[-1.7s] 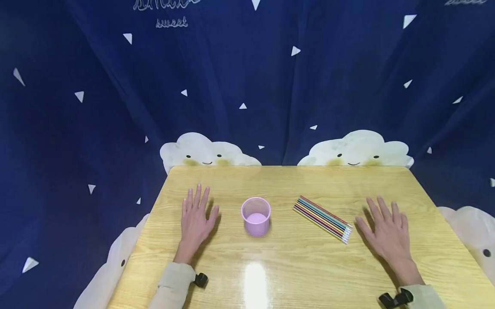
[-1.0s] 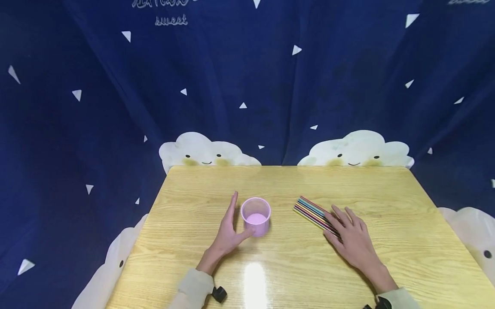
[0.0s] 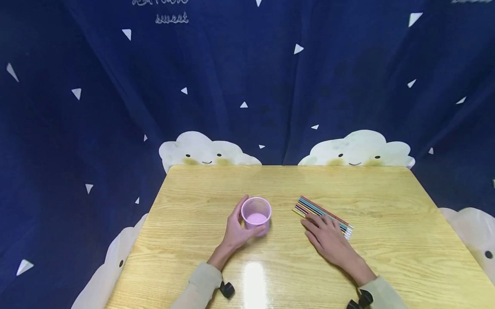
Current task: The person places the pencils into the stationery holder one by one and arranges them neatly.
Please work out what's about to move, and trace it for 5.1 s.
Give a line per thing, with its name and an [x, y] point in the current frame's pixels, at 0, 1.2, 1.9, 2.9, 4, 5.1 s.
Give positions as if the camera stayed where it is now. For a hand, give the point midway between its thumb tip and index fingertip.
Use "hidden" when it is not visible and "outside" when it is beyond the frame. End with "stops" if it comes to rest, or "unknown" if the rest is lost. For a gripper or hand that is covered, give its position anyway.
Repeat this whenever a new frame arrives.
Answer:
olive-gold pencil: [319, 227] [317, 229] [317, 230] [308, 215] [278, 188] [256, 203]
right hand: [305, 226] [308, 226] [308, 226] [303, 213] [280, 185] [257, 205]

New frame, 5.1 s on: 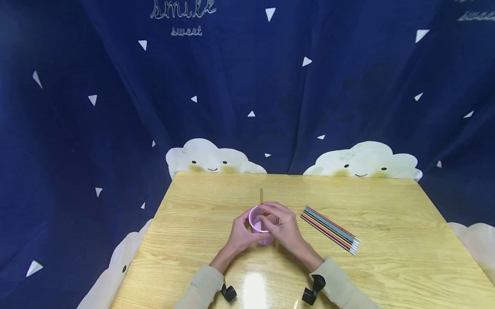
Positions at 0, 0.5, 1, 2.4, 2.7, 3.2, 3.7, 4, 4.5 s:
right hand: [263, 213] [262, 211] [262, 209] [305, 226] [310, 227] [309, 230] [308, 233] [312, 235] [314, 235]

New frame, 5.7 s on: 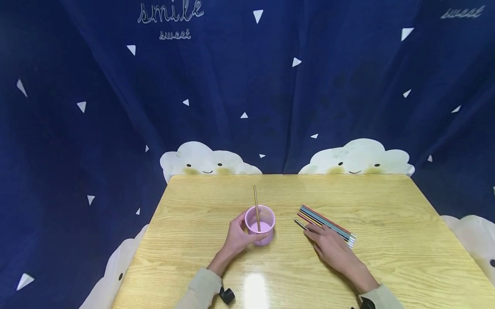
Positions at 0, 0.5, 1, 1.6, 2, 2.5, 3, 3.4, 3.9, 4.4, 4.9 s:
black pencil: [319, 239] [316, 234] [308, 223] [296, 206] [286, 191] [269, 200] [263, 207] stops
right hand: [309, 234] [308, 229] [304, 219] [296, 201] [287, 189] [271, 196] [262, 206] [261, 209] [259, 207] [269, 207] [292, 213]

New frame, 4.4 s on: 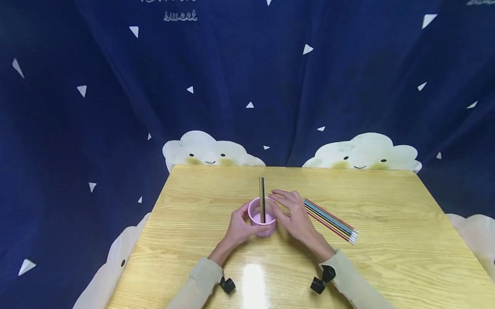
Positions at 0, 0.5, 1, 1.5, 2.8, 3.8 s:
right hand: [273, 201] [296, 208] [310, 217] [313, 221] [310, 224] [313, 226]

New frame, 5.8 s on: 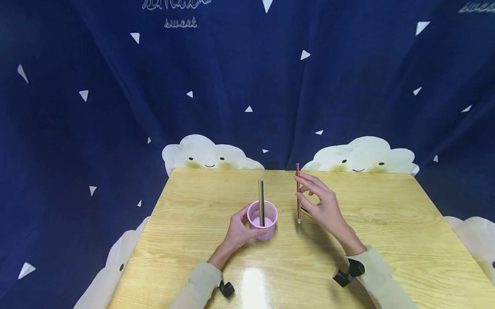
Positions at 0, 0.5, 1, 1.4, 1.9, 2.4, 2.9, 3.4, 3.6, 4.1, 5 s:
red pencil: [299, 194] [280, 184] [266, 198] [262, 202] [261, 204] [260, 203] stops
right hand: [298, 187] [283, 177] [267, 190] [262, 197] [259, 201] [259, 200] [273, 201] [296, 212] [302, 216] [312, 223] [311, 228]

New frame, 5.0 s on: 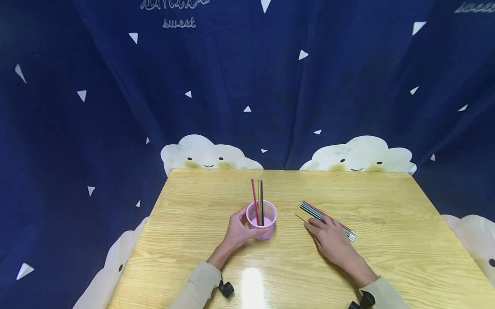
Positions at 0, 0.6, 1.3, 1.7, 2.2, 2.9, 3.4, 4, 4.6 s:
yellow pencil: [322, 233] [322, 234] [319, 231] [313, 220] [305, 206] [285, 184] [270, 193] [262, 203] [263, 203]
right hand: [310, 228] [312, 227] [311, 226] [308, 215] [304, 200] [287, 182] [272, 190] [263, 202] [262, 202]

